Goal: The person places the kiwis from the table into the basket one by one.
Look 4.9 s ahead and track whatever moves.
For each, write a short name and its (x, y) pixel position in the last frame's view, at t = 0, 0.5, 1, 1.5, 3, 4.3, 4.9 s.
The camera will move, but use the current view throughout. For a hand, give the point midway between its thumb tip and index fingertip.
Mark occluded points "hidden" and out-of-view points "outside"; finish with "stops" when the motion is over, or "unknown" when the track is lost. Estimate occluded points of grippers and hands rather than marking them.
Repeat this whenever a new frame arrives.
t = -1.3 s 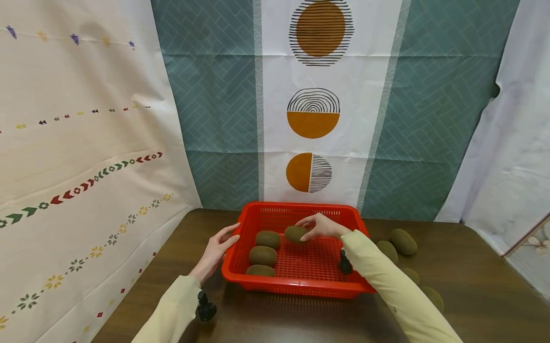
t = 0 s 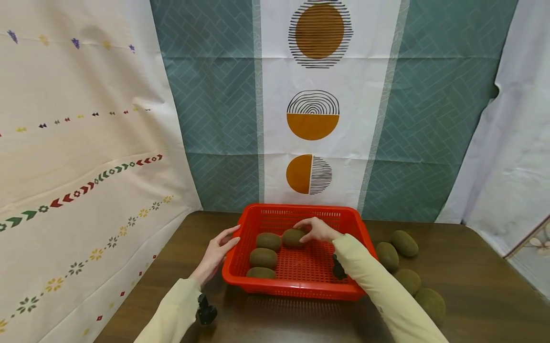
right hand: (294, 235) (298, 227) (301, 216) (321, 206) (409, 233) (408, 243) (408, 243)

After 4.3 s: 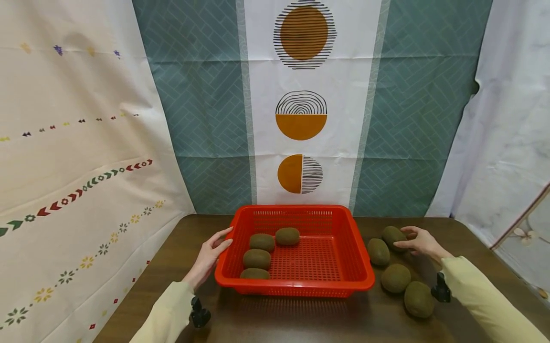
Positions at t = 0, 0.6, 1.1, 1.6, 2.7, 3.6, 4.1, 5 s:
brown kiwi: (394, 239) (394, 239) (394, 239) (395, 235) (379, 219) (320, 221) (294, 232) (284, 248)
right hand: (398, 238) (398, 239) (395, 240) (397, 235) (382, 218) (323, 220) (295, 232) (283, 246)

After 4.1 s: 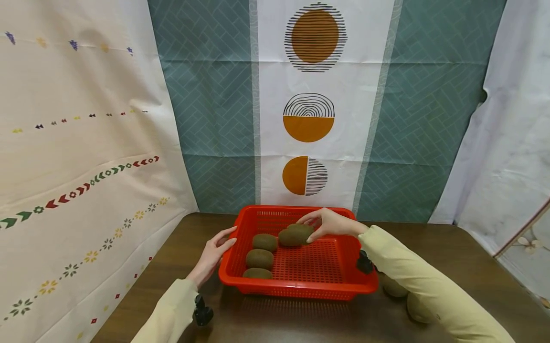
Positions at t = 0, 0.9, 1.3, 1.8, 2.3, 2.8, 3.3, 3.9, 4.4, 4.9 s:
brown kiwi: (300, 233) (288, 249) stops
right hand: (300, 233) (287, 247) (287, 250) (288, 250) (291, 247) (295, 232) (318, 215) (361, 214) (385, 235) (383, 245)

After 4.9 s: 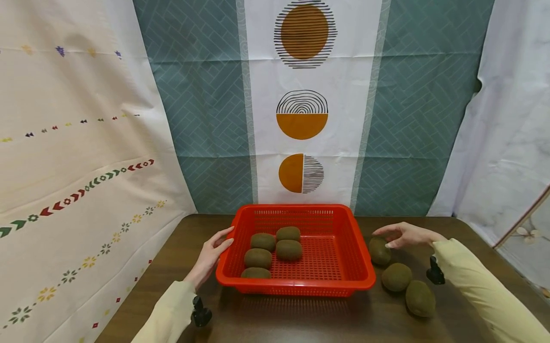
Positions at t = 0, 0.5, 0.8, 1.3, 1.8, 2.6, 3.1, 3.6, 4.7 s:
brown kiwi: (379, 251) (379, 251) (381, 253) (381, 252) (382, 233) (371, 214) (338, 224) (319, 235) (309, 244)
right hand: (379, 241) (378, 245) (379, 248) (381, 246) (385, 230) (373, 212) (336, 218) (315, 232) (305, 237)

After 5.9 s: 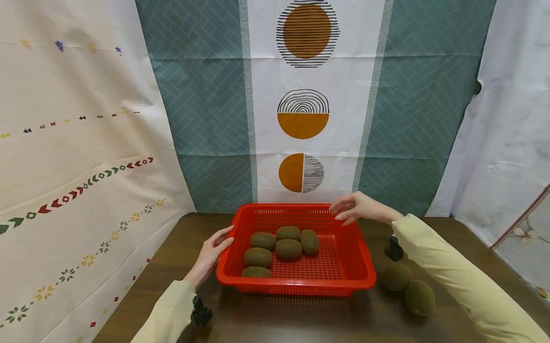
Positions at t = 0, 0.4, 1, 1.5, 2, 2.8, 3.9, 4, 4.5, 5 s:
brown kiwi: (395, 276) (395, 276) (395, 276) (395, 277) (394, 278) (390, 236) (308, 237) (303, 241) (292, 255) (289, 267)
right hand: (332, 214) (361, 217) (392, 254) (396, 268) (396, 272) (392, 233) (307, 234) (303, 238) (289, 253) (286, 266)

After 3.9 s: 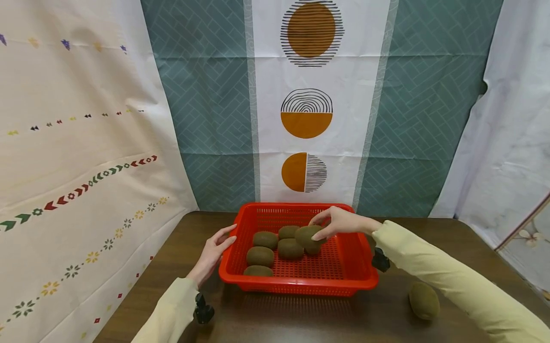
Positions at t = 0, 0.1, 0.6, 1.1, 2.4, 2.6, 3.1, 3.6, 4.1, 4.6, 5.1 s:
brown kiwi: (310, 236) (306, 240) (294, 254) (292, 266) (284, 268) stops
right hand: (310, 234) (305, 238) (292, 252) (288, 265) (281, 254) (288, 243) (329, 218) (373, 228) (406, 252) (420, 278) (418, 290)

